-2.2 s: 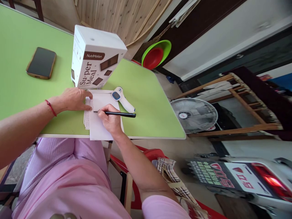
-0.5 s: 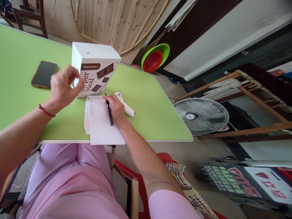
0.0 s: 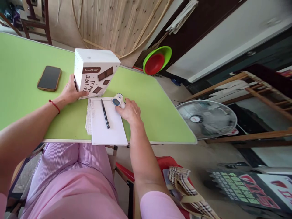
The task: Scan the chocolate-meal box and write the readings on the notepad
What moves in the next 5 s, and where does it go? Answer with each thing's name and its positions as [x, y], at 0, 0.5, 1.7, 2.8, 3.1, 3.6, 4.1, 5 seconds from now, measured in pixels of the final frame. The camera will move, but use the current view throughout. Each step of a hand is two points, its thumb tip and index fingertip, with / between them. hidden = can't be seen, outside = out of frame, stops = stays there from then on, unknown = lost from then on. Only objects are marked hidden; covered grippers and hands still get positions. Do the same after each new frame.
white Super Meal box: [95, 73] [95, 79] [94, 79] [94, 78] [93, 77] [94, 78] [89, 68] [93, 71]
white and blue infrared thermometer: [121, 103] [116, 105] [99, 112] [97, 112] [97, 112] [97, 113] [123, 96] [123, 105]
left hand: [88, 93]/[78, 75] [87, 98]/[87, 87] [86, 99]/[86, 87] [86, 99]/[87, 88] [86, 100]/[87, 86] [86, 100]/[86, 85] [84, 93]/[75, 74] [76, 73]/[67, 65]
right hand: [117, 106]/[121, 101] [112, 110]/[107, 109] [96, 114]/[93, 115] [95, 115]/[94, 117] [96, 115]/[93, 118] [95, 115]/[94, 118] [118, 103]/[125, 99] [110, 115]/[106, 107]

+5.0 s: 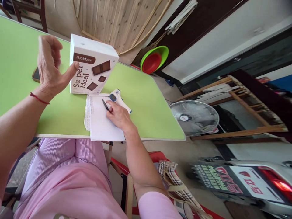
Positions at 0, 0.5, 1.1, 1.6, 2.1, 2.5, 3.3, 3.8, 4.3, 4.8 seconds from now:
black pen: [107, 108] [117, 107] [121, 117] [116, 117] [115, 117] [114, 118] [115, 117] [115, 118] [115, 117] [118, 117]
left hand: [76, 64]/[67, 55] [89, 106]/[92, 106] [90, 108]/[91, 105] [91, 109]/[92, 105] [91, 110]/[92, 106] stops
right hand: [107, 112]/[104, 103] [119, 105]/[116, 97] [102, 112]/[101, 112] [98, 114]/[100, 116] [97, 114]/[98, 117] [97, 115]/[99, 117] [97, 115]/[99, 117] [98, 114]/[100, 117] [98, 114]/[100, 117] [101, 113]/[102, 116]

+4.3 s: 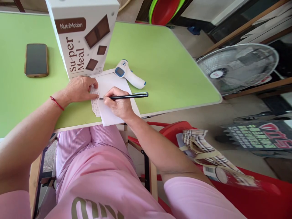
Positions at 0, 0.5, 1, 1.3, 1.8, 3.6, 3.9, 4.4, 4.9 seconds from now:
white Super Meal box: [84, 36] [84, 36] [84, 36] [84, 36] [84, 36] [81, 38] [81, 35] [89, 50] [89, 50]
white and blue infrared thermometer: [129, 74] [129, 74] [129, 74] [129, 74] [129, 74] [124, 72] [126, 67] [104, 89] [103, 91]
black pen: [124, 97] [128, 95] [126, 96] [127, 95] [126, 95] [115, 93] stops
left hand: [96, 97]/[96, 90] [96, 97]/[95, 90] [96, 97]/[95, 90] [96, 97]/[95, 90] [96, 97]/[95, 90] [82, 64]/[63, 48] [78, 58]/[70, 52] [85, 72]/[85, 60] [85, 73]/[83, 62]
right hand: [104, 98]/[107, 100] [107, 96]/[108, 98] [106, 96]/[108, 99] [106, 97]/[109, 99] [105, 97]/[107, 99] [125, 82]/[128, 76] [117, 82]/[115, 78] [99, 96]/[98, 97] [97, 98]/[98, 98]

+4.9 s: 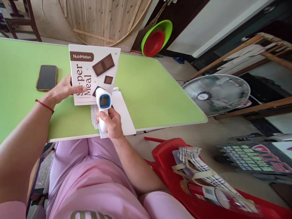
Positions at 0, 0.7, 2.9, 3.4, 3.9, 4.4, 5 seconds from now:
white Super Meal box: [94, 74] [93, 74] [91, 65] stops
white and blue infrared thermometer: [103, 106] [103, 108] [125, 94] stops
black pen: [113, 108] [113, 108] [114, 106] [131, 106] [125, 113] [122, 116] [121, 116]
right hand: [98, 112]/[99, 112] [98, 112]/[97, 114] [115, 109]/[111, 102] [123, 102]/[116, 102] [106, 113]/[109, 113] [105, 113]/[106, 116] [104, 114]/[106, 116]

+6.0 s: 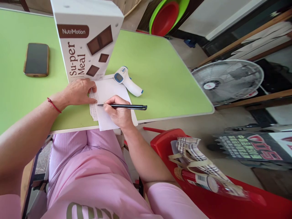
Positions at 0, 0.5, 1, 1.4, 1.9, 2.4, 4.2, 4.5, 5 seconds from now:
white Super Meal box: [87, 41] [87, 41] [87, 41] [87, 41] [87, 41] [87, 41] [86, 42] [85, 44] [88, 49]
white and blue infrared thermometer: [127, 81] [127, 81] [127, 81] [127, 81] [127, 81] [127, 81] [127, 81] [123, 79] [112, 97]
black pen: [123, 106] [124, 106] [123, 106] [125, 106] [125, 106] [125, 106] [111, 102] stops
left hand: [94, 101]/[93, 94] [94, 101]/[93, 94] [94, 101]/[93, 94] [94, 101]/[92, 93] [95, 101]/[92, 94] [95, 101]/[93, 93] [91, 73]/[79, 50] [85, 68]/[65, 42] unknown
right hand: [104, 104]/[106, 107] [106, 104]/[107, 107] [106, 104]/[107, 107] [108, 103]/[108, 106] [108, 103]/[108, 106] [108, 103]/[108, 106] [121, 84]/[127, 73] [119, 86]/[126, 81] [101, 101]/[95, 97]

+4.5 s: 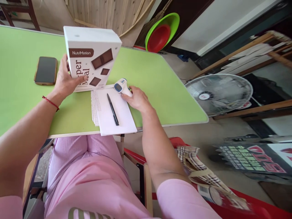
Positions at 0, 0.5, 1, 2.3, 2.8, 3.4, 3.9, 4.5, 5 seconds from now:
white Super Meal box: [91, 60] [93, 64] [95, 68] [95, 68] [96, 59] [90, 59] [93, 58] stops
white and blue infrared thermometer: [124, 89] [117, 104] [105, 106] [103, 107] [109, 106] [128, 85] [127, 88] stops
black pen: [113, 109] [113, 109] [113, 109] [113, 109] [113, 109] [113, 109] [113, 109] [122, 102] [129, 111]
right hand: [120, 95]/[126, 91] [104, 108]/[98, 104] [96, 108]/[95, 111] [93, 106]/[95, 110] [95, 106]/[96, 111] [122, 93]/[127, 85] [118, 94]/[120, 91] [121, 102]/[117, 94] [110, 108]/[107, 106]

